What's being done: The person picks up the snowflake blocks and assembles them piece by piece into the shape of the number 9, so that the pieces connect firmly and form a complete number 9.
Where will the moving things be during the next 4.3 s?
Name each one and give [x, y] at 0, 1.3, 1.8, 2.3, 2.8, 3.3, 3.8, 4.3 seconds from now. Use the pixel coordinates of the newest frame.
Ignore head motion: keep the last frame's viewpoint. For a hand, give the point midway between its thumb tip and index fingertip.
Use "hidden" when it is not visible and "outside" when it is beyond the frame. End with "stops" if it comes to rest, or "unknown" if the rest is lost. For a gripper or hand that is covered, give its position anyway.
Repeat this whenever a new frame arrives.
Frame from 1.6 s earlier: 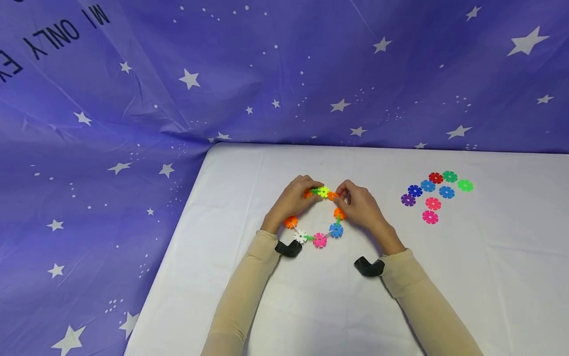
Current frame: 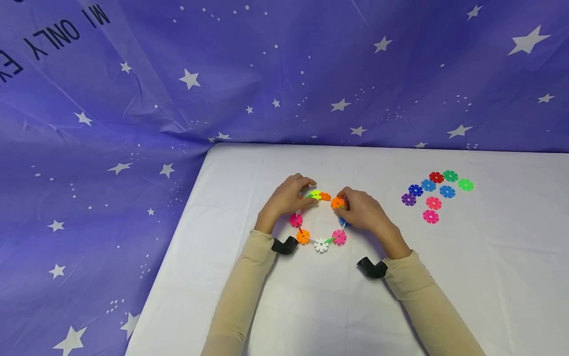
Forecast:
multicolored snowflake block ring: [319, 220] [322, 221] [325, 222] [332, 211] [330, 210] [326, 216] stops
right hand: [336, 205] [332, 204] [333, 203] [344, 193] [345, 197] [342, 201] [342, 205] [347, 208]

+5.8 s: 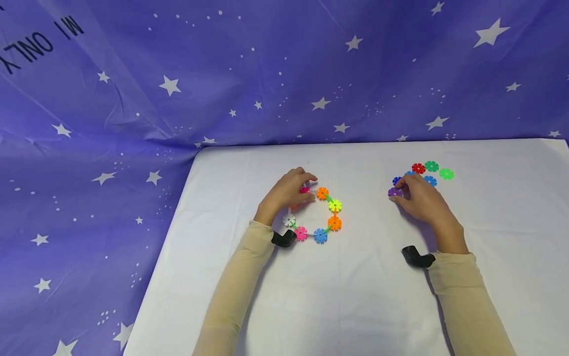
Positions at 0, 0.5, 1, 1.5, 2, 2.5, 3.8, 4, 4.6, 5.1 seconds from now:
purple snowflake block: [395, 193] [384, 185] [343, 190] [340, 196] [339, 196] [339, 196] [337, 193] stops
left hand: [315, 190] [324, 197] [329, 203] [328, 202] [328, 201] [329, 201] [327, 201] stops
right hand: [395, 194] [386, 185] [347, 189] [343, 195] [341, 196] [339, 194] [365, 181] [398, 177] [403, 184] [391, 175]

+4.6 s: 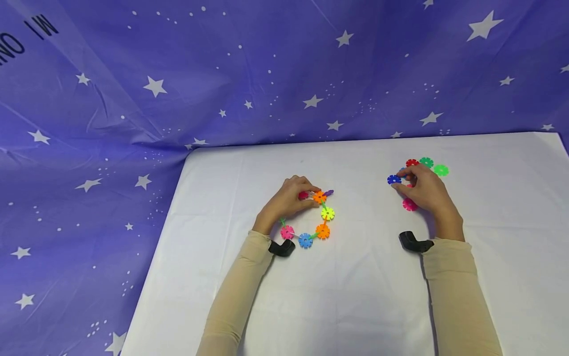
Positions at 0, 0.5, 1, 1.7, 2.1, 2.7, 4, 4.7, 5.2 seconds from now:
multicolored snowflake block ring: [305, 217] [305, 216] [305, 217] [307, 216] [307, 216] [308, 217] [309, 216] [305, 212] [294, 209]
dark blue snowflake block: [394, 180] [384, 172] [347, 191] [344, 193] [344, 193] [344, 194] [340, 193] [341, 192] [336, 194]
left hand: [319, 200] [319, 199] [321, 199] [329, 195] [329, 196] [331, 197] [330, 197] [298, 197] [288, 189]
right hand: [398, 182] [385, 173] [348, 189] [343, 190] [343, 189] [343, 189] [340, 191] [340, 190] [335, 193]

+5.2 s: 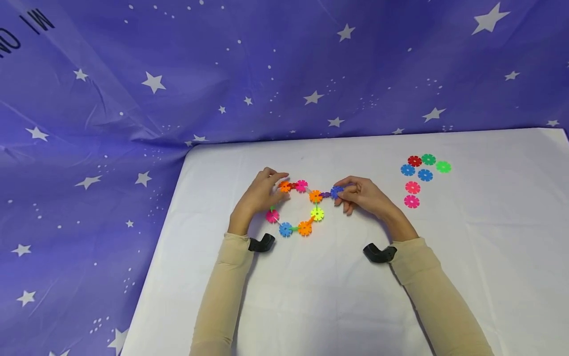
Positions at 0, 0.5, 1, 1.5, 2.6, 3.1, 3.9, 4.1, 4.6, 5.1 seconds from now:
light blue snowflake block: [407, 170] [407, 170] [407, 170] [407, 170] [407, 170] [407, 170] [407, 172] [407, 171] [345, 191] [339, 194]
left hand: [288, 187] [290, 203] [324, 193] [326, 195] [325, 194] [335, 196] [330, 197] stops
right hand: [336, 191] [338, 189] [337, 193] [336, 193] [361, 178] [407, 168] [410, 173] [410, 171] [346, 191] [339, 197]

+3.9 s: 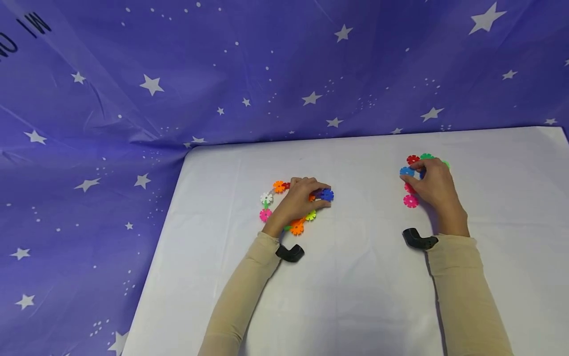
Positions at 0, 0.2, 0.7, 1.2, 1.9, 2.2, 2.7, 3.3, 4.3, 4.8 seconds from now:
light blue snowflake block: [406, 172] [406, 171] [344, 192] [338, 195] [335, 194] stops
pink snowflake block: [409, 188] [409, 188] [409, 188] [409, 188] [409, 188] [409, 188] [409, 188] [411, 187] [346, 195] [342, 195]
right hand: [409, 173] [409, 171] [345, 192] [338, 198] [337, 198] [336, 199] [343, 188] [412, 186] [347, 192] [344, 192]

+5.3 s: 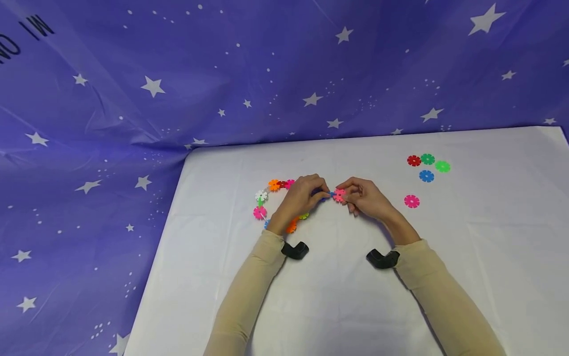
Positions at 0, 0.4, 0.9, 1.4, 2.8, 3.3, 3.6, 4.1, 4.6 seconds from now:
light blue snowflake block: [427, 176] [427, 176] [426, 174] [427, 175] [352, 195] [350, 194] stops
right hand: [339, 193] [347, 186] [424, 170] [429, 175] [355, 196] [352, 197] [349, 196] stops

